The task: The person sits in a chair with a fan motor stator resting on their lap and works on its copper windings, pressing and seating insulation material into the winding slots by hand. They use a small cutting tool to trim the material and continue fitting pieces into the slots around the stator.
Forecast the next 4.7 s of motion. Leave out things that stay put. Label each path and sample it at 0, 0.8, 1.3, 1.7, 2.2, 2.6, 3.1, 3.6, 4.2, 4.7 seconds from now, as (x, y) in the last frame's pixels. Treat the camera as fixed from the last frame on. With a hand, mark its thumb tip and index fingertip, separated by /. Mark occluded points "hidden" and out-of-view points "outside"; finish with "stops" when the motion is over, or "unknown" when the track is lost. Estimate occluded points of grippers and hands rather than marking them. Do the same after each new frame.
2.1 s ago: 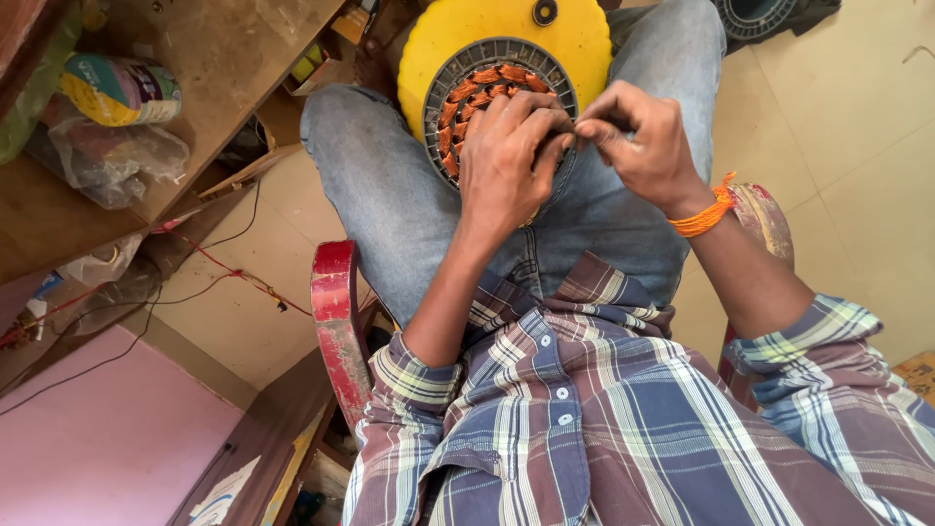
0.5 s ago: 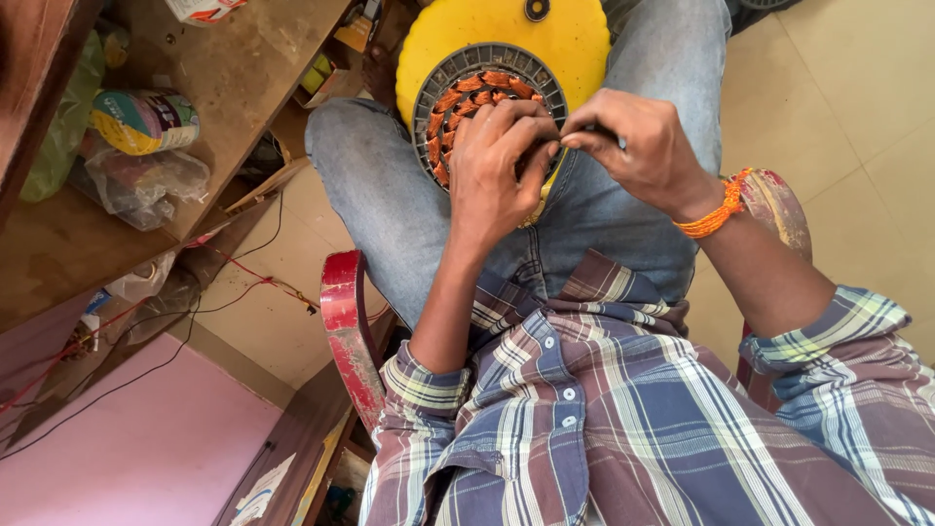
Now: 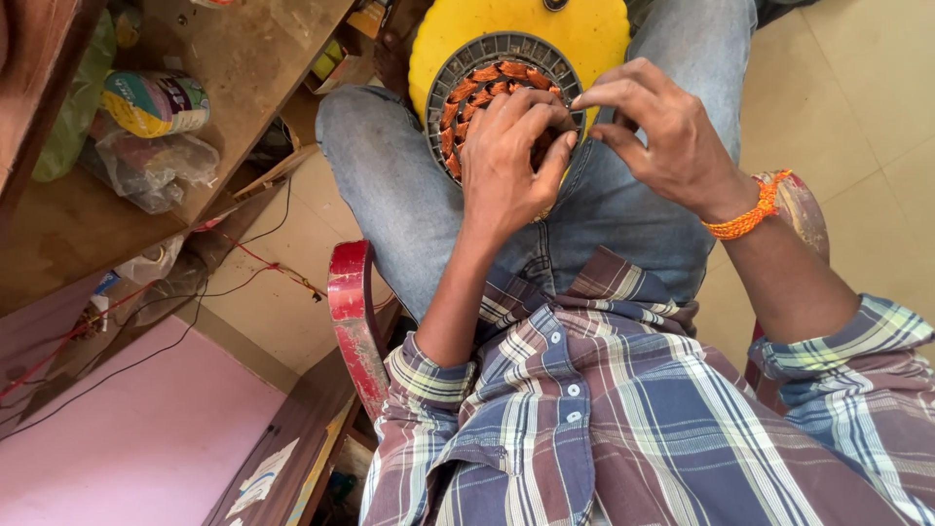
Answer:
right hand: (594, 129)/(589, 103) (581, 136)/(586, 111) (595, 112)/(588, 106) (575, 143)/(582, 124) (607, 100)/(595, 105) (584, 136)/(595, 122) (595, 121)/(596, 100) (599, 108)/(588, 131) (590, 129)/(589, 131) (577, 137)/(587, 122)

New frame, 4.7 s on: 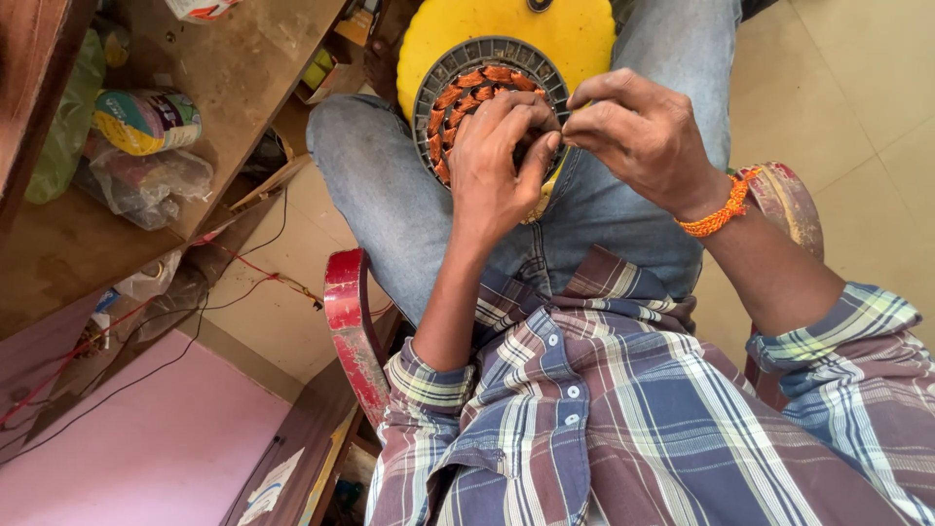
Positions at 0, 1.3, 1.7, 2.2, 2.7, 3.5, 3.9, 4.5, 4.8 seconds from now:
left hand: (554, 137)/(545, 124) (547, 142)/(540, 124) (544, 139)/(538, 126) (543, 143)/(535, 132) (540, 147)/(533, 135) (540, 140)/(529, 130) (544, 146)/(533, 136) (535, 129)/(524, 126) (533, 126)/(521, 117)
right hand: (566, 137)/(575, 121) (566, 135)/(558, 123) (561, 143)/(565, 130) (570, 120)/(561, 121) (561, 142)/(560, 148) (548, 143)/(559, 126) (568, 124)/(567, 142) (586, 102)/(569, 87) (582, 107)/(565, 95)

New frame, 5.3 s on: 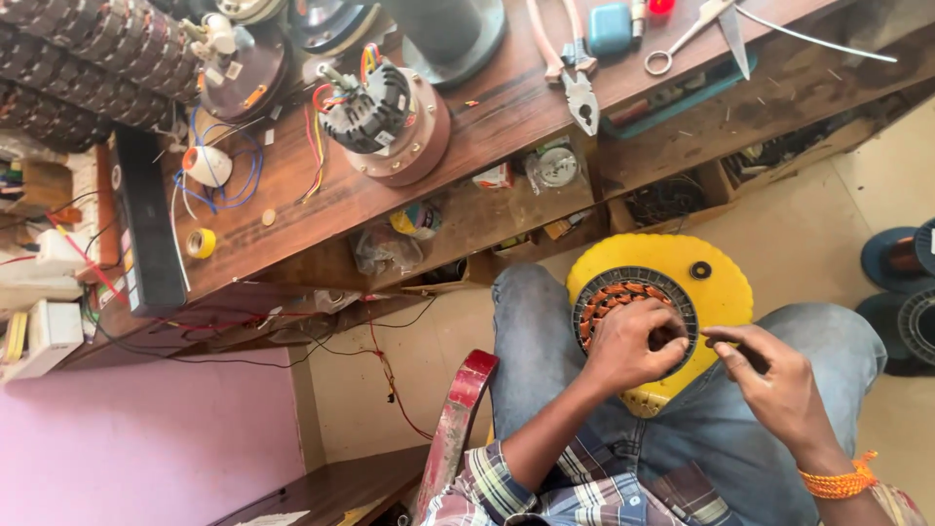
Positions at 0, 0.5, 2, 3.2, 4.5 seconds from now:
left hand: (682, 345)/(677, 336) (687, 355)/(683, 340) (675, 353)/(666, 343) (673, 363)/(671, 350) (675, 364)/(669, 353)
right hand: (721, 352)/(712, 334) (717, 344)/(717, 336) (724, 359)/(712, 332) (706, 362)/(690, 356) (715, 355)/(712, 338)

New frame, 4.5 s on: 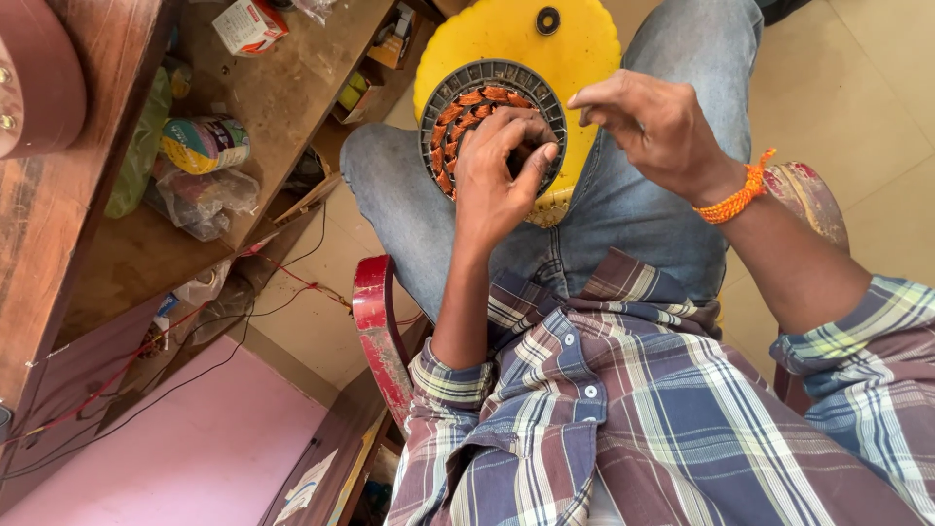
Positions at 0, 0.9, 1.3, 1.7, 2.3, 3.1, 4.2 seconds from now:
right hand: (589, 115)/(576, 98) (575, 138)/(578, 153) (575, 140)/(569, 119) (572, 151)/(571, 168) (566, 160)/(572, 146) (565, 154)/(563, 132) (559, 156)/(562, 136)

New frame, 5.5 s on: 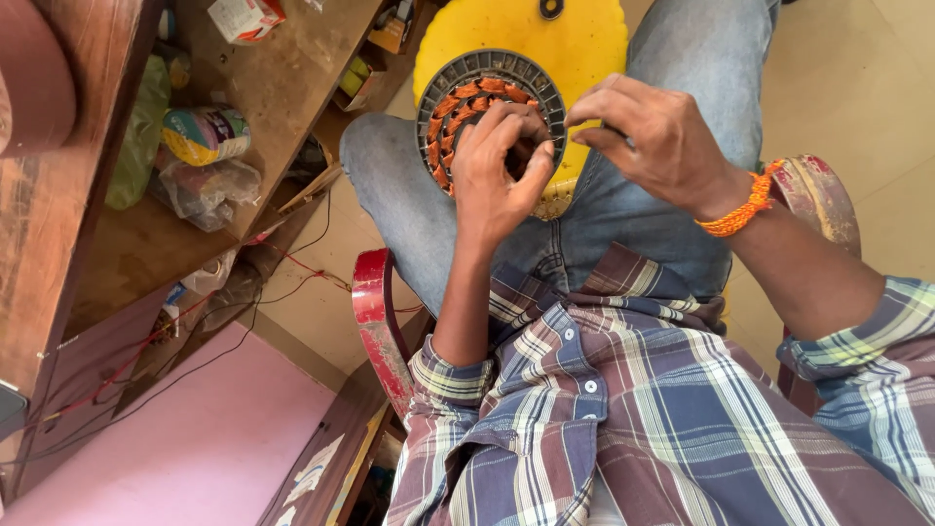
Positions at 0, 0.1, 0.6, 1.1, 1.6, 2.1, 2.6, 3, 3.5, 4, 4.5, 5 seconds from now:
fan motor stator with copper windings: (491, 123) (491, 123) (495, 121) (492, 122) (495, 121) (494, 121) (494, 120) (501, 105) (494, 107) (484, 109) (484, 117) (484, 117)
metal scissors: hidden hidden hidden hidden hidden hidden hidden outside outside outside (653, 91) (557, 140)
left hand: (548, 150)/(535, 143) (547, 150)/(534, 141) (555, 150)/(545, 141) (549, 153)/(539, 144) (553, 151)/(544, 141) (550, 148)/(540, 138) (557, 142)/(546, 129) (567, 113)/(557, 110) (569, 101)/(558, 97) (546, 89)/(546, 74) (644, 161)/(671, 118) (592, 162)/(598, 128)
right hand: (575, 136)/(573, 113) (570, 141)/(571, 120) (575, 134)/(578, 138) (570, 139)/(568, 116) (581, 118)/(572, 136) (565, 145)/(573, 129) (597, 104)/(592, 118) outside outside outside (680, 5)/outside (568, 169)/(561, 133)

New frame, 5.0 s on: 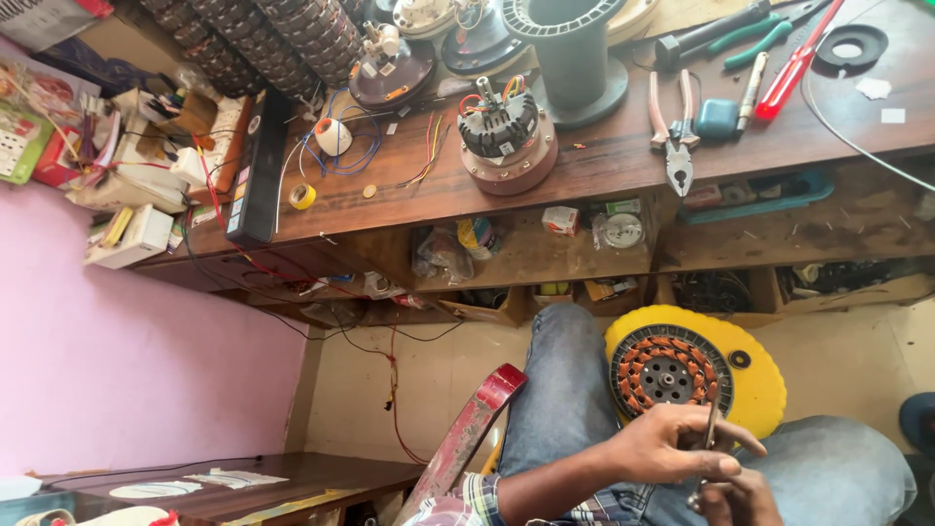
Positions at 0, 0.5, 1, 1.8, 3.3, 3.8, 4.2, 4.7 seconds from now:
fan motor stator with copper windings: (669, 378) (669, 378) (672, 383) (665, 386) (663, 397) (688, 379) (694, 373) (694, 373)
metal scissors: (710, 435) (711, 463) (738, 520) (705, 505) outside outside outside (679, 484)
left hand: (732, 467)/(749, 452) (695, 449)/(713, 427) (706, 431)/(716, 408) (702, 429)/(704, 418) (627, 343)/(639, 340) (651, 322)/(654, 315) (645, 489)/(668, 439) (637, 437)/(639, 438)
right hand: (698, 462)/(709, 438) outside/(692, 507) outside outside outside/(693, 518) outside/(690, 520) outside outside

